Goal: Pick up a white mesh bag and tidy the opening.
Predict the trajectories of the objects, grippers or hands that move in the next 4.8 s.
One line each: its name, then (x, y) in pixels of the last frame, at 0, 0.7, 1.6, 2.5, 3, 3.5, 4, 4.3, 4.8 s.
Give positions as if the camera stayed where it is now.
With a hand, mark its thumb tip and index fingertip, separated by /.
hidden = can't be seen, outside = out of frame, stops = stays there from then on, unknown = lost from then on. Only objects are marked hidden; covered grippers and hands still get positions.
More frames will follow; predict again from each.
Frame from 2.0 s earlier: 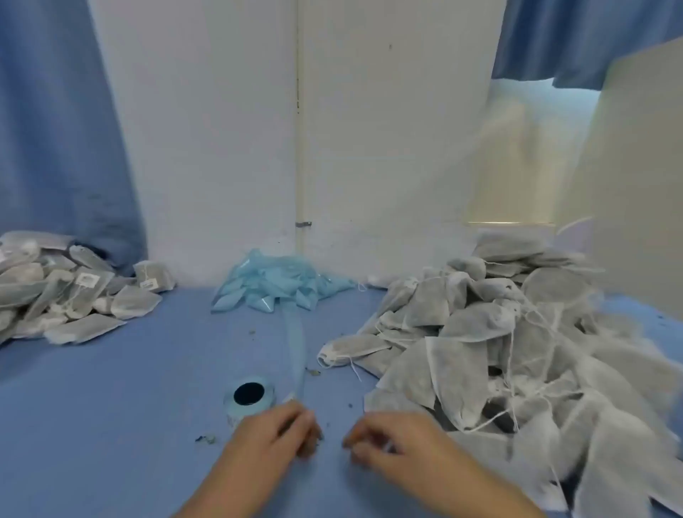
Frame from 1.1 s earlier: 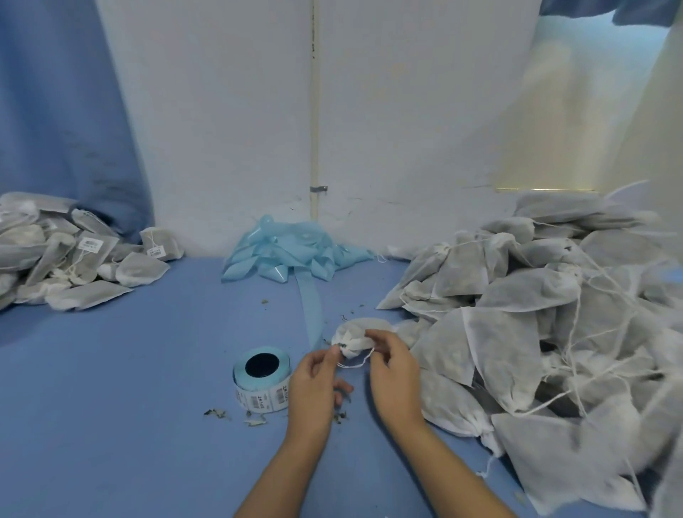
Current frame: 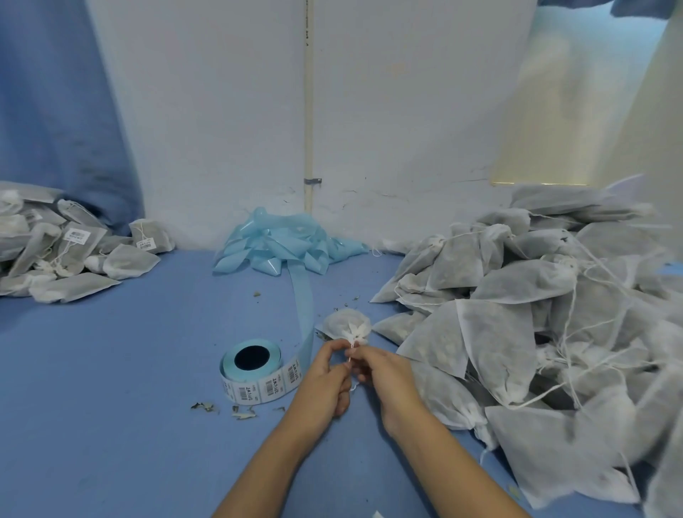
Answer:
white mesh drawstring bag: (346, 326) (344, 327) (340, 333) (337, 328) (348, 337) (350, 340) (348, 336) stops
left hand: (345, 363)/(355, 348) (339, 357)/(344, 360) (340, 356)/(338, 360) (338, 347)/(348, 353) (348, 354)/(354, 365) (337, 346)/(343, 354) (335, 347)/(342, 352) (338, 353)/(346, 359) (340, 355)/(347, 360)
right hand: (347, 355)/(347, 358) (355, 353)/(353, 365) (369, 352)/(368, 365) (356, 369)/(344, 325) (365, 348)/(364, 341) (347, 359)/(342, 360) (345, 359)/(347, 362) (351, 353)/(349, 360) (363, 349)/(359, 349)

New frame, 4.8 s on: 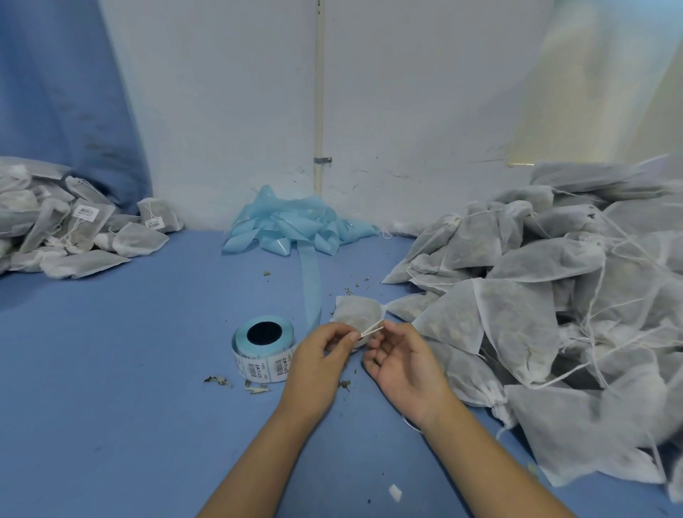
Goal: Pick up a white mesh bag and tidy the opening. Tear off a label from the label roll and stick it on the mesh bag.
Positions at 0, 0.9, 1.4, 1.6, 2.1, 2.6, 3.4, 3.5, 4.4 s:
white mesh drawstring bag: (357, 314) (360, 321) (351, 311) (350, 310) (331, 308) (300, 302) (294, 381) (292, 385) (330, 374)
blue roll of barcode labels: (265, 347) (265, 347) (265, 347) (265, 347) (265, 347) (265, 347) (259, 329) (260, 332) (282, 322)
left hand: (354, 332)/(362, 336) (346, 337)/(347, 321) (324, 307)/(325, 287) (325, 308)/(321, 278) (330, 300)/(315, 292) (295, 286)/(286, 271) (272, 338)/(274, 357) (272, 345)/(272, 365) (323, 336)/(336, 345)
right hand: (377, 326)/(374, 326) (385, 334)/(391, 331) (369, 328)/(379, 325) (365, 324)/(376, 326) (350, 323)/(356, 326) (316, 353)/(312, 332) (320, 335)/(314, 323) (322, 334)/(313, 328) (369, 310)/(368, 286)

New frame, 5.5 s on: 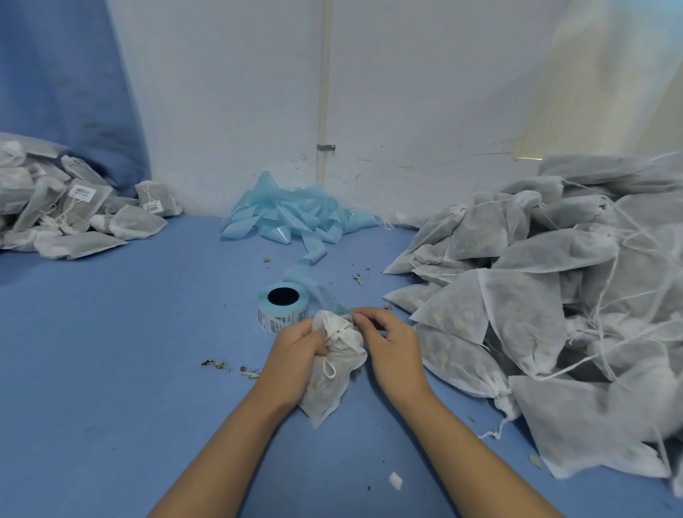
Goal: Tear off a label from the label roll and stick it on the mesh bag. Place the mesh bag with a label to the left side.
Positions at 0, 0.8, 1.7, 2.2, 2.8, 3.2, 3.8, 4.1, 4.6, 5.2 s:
white mesh drawstring bag: (332, 363) (332, 360) (316, 306) (314, 297) (348, 296) (352, 297) (45, 269) stops
white mesh drawstring bag: (456, 308) (456, 308) (456, 308) (456, 308) (456, 308) (456, 308) (456, 308) (456, 308) (460, 304) (370, 278)
white barcode label: (348, 318) (374, 306) (360, 293) (333, 314) (349, 318) (352, 317) (36, 265) stops
left hand: (325, 351)/(331, 350) (321, 350)/(336, 340) (315, 294)/(293, 263) (311, 283)/(296, 264) (347, 314)/(346, 306) (347, 311)/(353, 324) (305, 272)/(307, 262) (371, 313)/(384, 304) (412, 337)/(452, 326) (337, 301)/(360, 278)
right hand: (356, 315)/(346, 315) (389, 307)/(383, 303) (360, 296)/(362, 297) (332, 309)/(334, 332) (350, 313)/(351, 302) (362, 308)/(356, 304) (355, 315)/(353, 311) (366, 317)/(357, 308) (396, 337)/(413, 327) (370, 324)/(380, 294)

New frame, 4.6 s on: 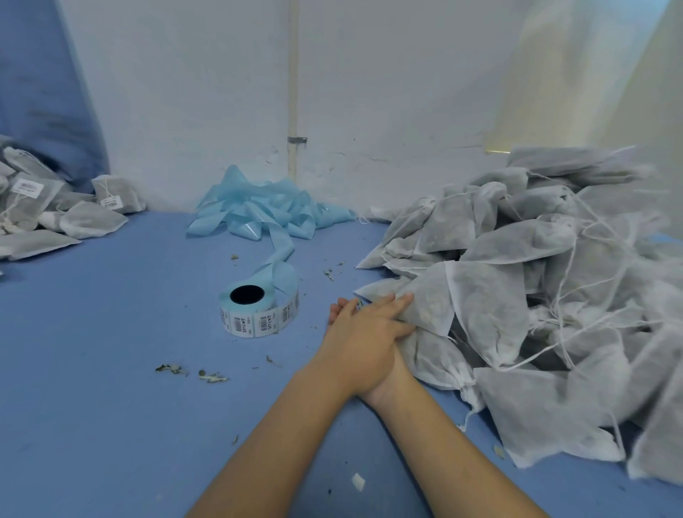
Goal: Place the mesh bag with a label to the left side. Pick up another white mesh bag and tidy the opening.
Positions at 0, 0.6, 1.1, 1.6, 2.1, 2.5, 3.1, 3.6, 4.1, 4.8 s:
white mesh drawstring bag: (427, 298) (334, 274) (363, 286) (346, 294) (354, 292) (354, 293) (351, 287) (329, 276) (318, 295) (335, 312)
left hand: (380, 333)/(420, 320) (301, 298)/(324, 273) (321, 320)/(324, 316) (328, 323)/(333, 331) (323, 324)/(333, 305) (323, 341)/(340, 316) (318, 319)/(313, 329) (327, 324)/(329, 326) (329, 322)/(335, 324) (315, 312)/(322, 325)
right hand: (366, 333)/(384, 322) (337, 321)/(346, 290) (346, 293)/(337, 293) (343, 316)/(338, 308) (325, 317)/(320, 322) (332, 316)/(328, 318) (340, 307)/(333, 317) (342, 323)/(337, 296) (342, 323)/(335, 293) (334, 310)/(333, 306)

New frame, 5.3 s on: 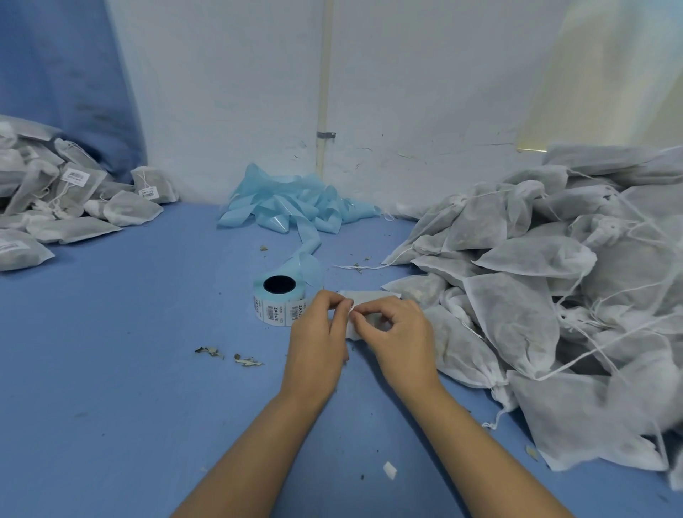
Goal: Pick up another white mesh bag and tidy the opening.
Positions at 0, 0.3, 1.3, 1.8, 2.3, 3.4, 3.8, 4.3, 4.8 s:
white mesh drawstring bag: (368, 307) (362, 297) (367, 283) (351, 281) (327, 293) (336, 288) (324, 295) (290, 323) (295, 324)
left hand: (345, 299)/(351, 307) (342, 298)/(352, 303) (356, 304)/(362, 312) (337, 318)/(356, 298) (325, 301)/(326, 265) (359, 292)/(335, 276) (331, 289)/(324, 277) (280, 328)/(278, 322) (280, 314)/(280, 320)
right hand: (353, 311)/(349, 313) (352, 314)/(354, 312) (385, 295)/(390, 296) (383, 299)/(381, 299) (386, 304)/(395, 304) (358, 300)/(369, 303) (358, 317)/(364, 308) (326, 327)/(323, 277) (326, 315)/(325, 309)

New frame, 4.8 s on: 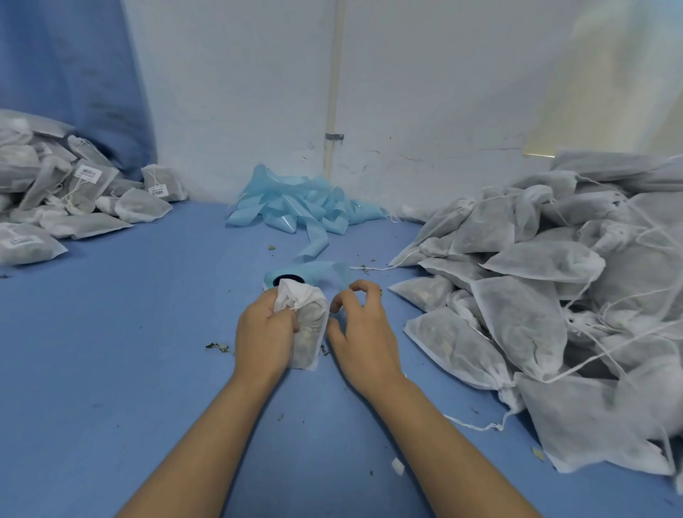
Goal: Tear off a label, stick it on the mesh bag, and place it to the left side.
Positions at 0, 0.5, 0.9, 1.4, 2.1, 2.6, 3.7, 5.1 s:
white mesh drawstring bag: (304, 323) (318, 331) (312, 331) (311, 328) (306, 280) (299, 275) (350, 281) (109, 253)
white barcode label: hidden hidden hidden (356, 301) (357, 271) (323, 287) (351, 297) hidden
left hand: (289, 312)/(290, 318) (306, 334)/(309, 328) (304, 333)/(321, 321) (302, 327)/(311, 323) (315, 280)/(306, 260) (306, 271)/(300, 257) (343, 290)/(351, 295) (336, 277)/(348, 278)
right hand: (334, 314)/(333, 308) (360, 302)/(362, 275) (333, 307)/(328, 297) (360, 298)/(355, 294) (359, 286)/(360, 278) (326, 303)/(327, 300) (359, 283)/(356, 288) (410, 291)/(407, 284)

